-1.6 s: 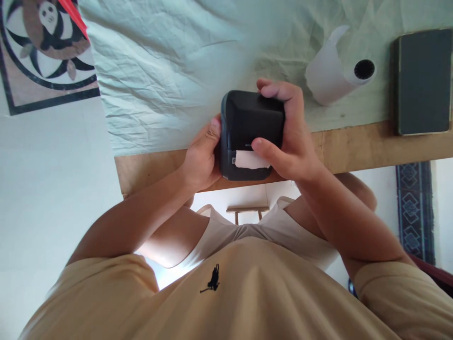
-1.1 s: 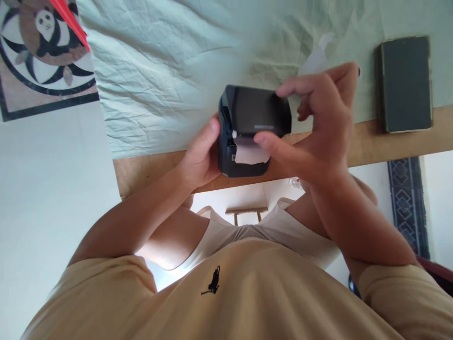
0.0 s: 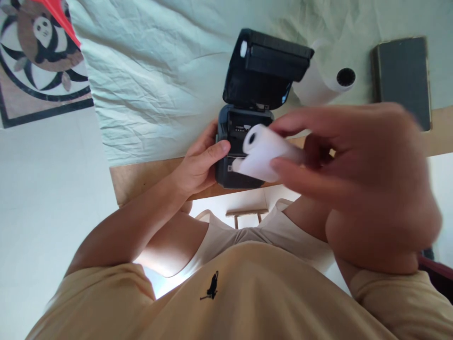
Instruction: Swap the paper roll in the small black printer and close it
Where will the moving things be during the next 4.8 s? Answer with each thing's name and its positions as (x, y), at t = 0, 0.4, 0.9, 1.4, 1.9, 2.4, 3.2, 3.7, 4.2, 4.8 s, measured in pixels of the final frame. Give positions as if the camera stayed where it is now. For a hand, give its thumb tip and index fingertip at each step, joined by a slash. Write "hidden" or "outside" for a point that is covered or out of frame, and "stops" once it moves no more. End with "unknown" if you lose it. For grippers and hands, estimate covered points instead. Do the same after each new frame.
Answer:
small black printer: (241, 137) (226, 129) (229, 131) (224, 131) (226, 130) (226, 131) (226, 131) (226, 132) (227, 132) (224, 136)
white paper roll with narrow core: (269, 151) (307, 100) (289, 110) (275, 114) stops
white paper roll with wide black core: (327, 85) (327, 85) (327, 85) (327, 85) (329, 88) (312, 98) (314, 100) (315, 97) (280, 103) (227, 114)
left hand: (230, 136)/(238, 124) (208, 125)/(214, 108) (208, 121)/(221, 111) (209, 128)/(212, 111) (213, 127)/(215, 111) (212, 126)/(214, 112) (208, 127)/(215, 113) (206, 129)/(215, 112) (208, 130)/(212, 111) (206, 133)/(210, 107)
right hand: (271, 159)/(265, 150) (277, 106)/(291, 106) (265, 112)/(279, 111) (282, 125)/(290, 91) (315, 102)/(319, 84) (300, 114)/(311, 89) (301, 113)/(304, 88) (299, 116)/(305, 81) unknown

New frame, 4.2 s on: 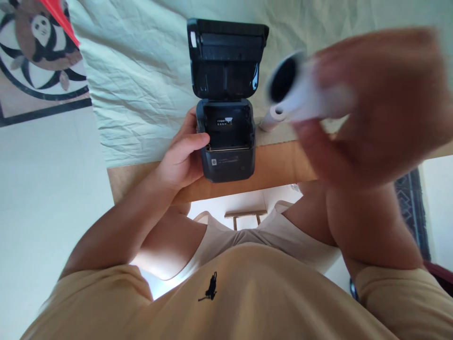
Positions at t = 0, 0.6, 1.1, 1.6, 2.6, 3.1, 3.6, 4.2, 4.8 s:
white paper roll with wide black core: (279, 104) (228, 114) (226, 135) (229, 142) hidden hidden hidden hidden hidden
left hand: (207, 131)/(211, 112) (205, 134)/(209, 108) (221, 151)/(196, 91) (222, 164)/(201, 95) (210, 144)/(217, 122) (189, 111)/(218, 96) (198, 109)/(220, 108) (190, 112)/(207, 127) (201, 126)/(206, 130)

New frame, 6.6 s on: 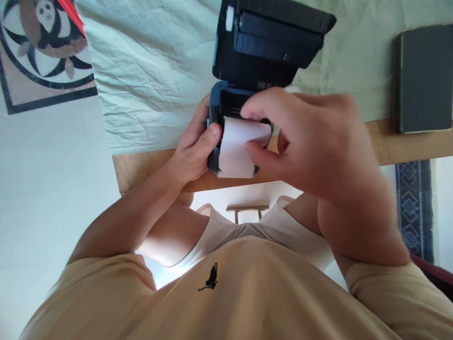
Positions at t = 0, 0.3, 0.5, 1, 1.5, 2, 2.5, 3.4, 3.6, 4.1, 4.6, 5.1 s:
small black printer: (237, 113) (238, 121) (240, 120) (240, 122) (240, 123) (240, 121) (240, 122) (239, 125) (239, 123) (243, 123) (242, 126) (241, 128)
white paper roll with narrow core: (288, 103) (288, 103) (288, 103) (288, 103) (288, 103) (284, 111) (302, 100) (246, 115) (240, 123) (242, 128) hidden hidden
white paper roll with wide black core: (246, 134) (328, 100) (391, 73) (357, 75) (330, 74) (328, 79) stops
left hand: (215, 111)/(226, 104) (225, 121)/(220, 81) (224, 122)/(221, 83) (227, 125)/(221, 81) (225, 125)/(221, 81) (228, 125)/(225, 82) (225, 123)/(223, 81) (223, 124)/(225, 83) (213, 127)/(226, 83) (227, 164)/(222, 81) (230, 151)/(219, 82) (214, 118)/(236, 104)

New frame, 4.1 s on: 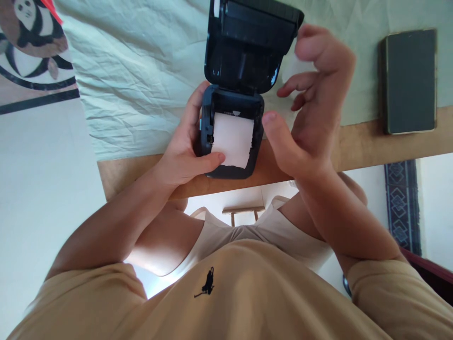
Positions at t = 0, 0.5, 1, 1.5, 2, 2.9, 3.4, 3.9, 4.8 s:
white paper roll with narrow core: (233, 132) hidden hidden hidden hidden hidden (232, 127) (233, 135) (300, 104)
left hand: (218, 169)/(210, 84) (220, 156)/(207, 84) (201, 123)/(226, 107) (183, 104)/(225, 99) (188, 98)/(225, 109) (188, 99)/(217, 100) (183, 95)/(228, 115) (192, 112)/(216, 128) (200, 113)/(224, 112)
right hand: (269, 118)/(282, 62) (255, 122)/(253, 88) (237, 153)/(240, 87) (241, 138)/(239, 81) (242, 146)/(232, 87) (236, 151)/(245, 77) (288, 83)/(311, 117) (237, 146)/(234, 130) (266, 115)/(294, 114)

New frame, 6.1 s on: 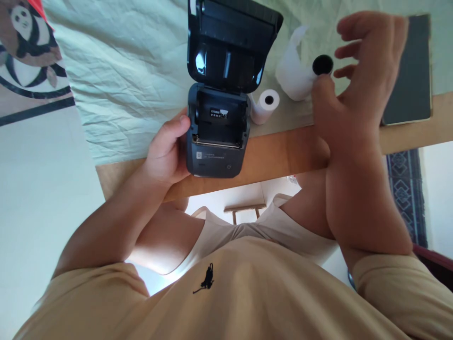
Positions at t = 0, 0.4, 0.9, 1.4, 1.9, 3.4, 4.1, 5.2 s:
white paper roll with wide black core: (304, 76) (308, 74) (299, 87) (297, 91) (301, 87) (220, 149) (220, 119) (219, 131)
right hand: (325, 92)/(329, 36) (295, 98)/(305, 52) (282, 105)/(288, 83) (300, 112)/(289, 82) (295, 107)/(300, 59) (220, 145)/(212, 135) (217, 107)/(224, 126) (256, 104)/(275, 28)

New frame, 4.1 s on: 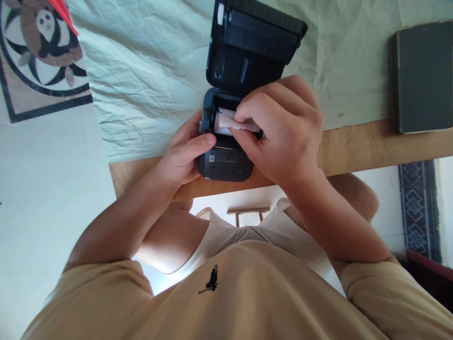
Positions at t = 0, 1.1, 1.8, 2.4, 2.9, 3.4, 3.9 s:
white paper roll with wide black core: (235, 123) (233, 134) hidden hidden hidden hidden hidden
left hand: (214, 123)/(226, 123) (236, 160)/(183, 74) (213, 121)/(225, 113) (196, 132)/(223, 112) (177, 111)/(210, 111) (183, 105)/(218, 107) (186, 109)/(212, 112)
right hand: (234, 111)/(238, 130) (275, 110)/(300, 36) (232, 145)/(279, 164) (229, 161)/(253, 148) (228, 154)/(247, 148) (231, 146)/(253, 149) (231, 148)/(247, 144)

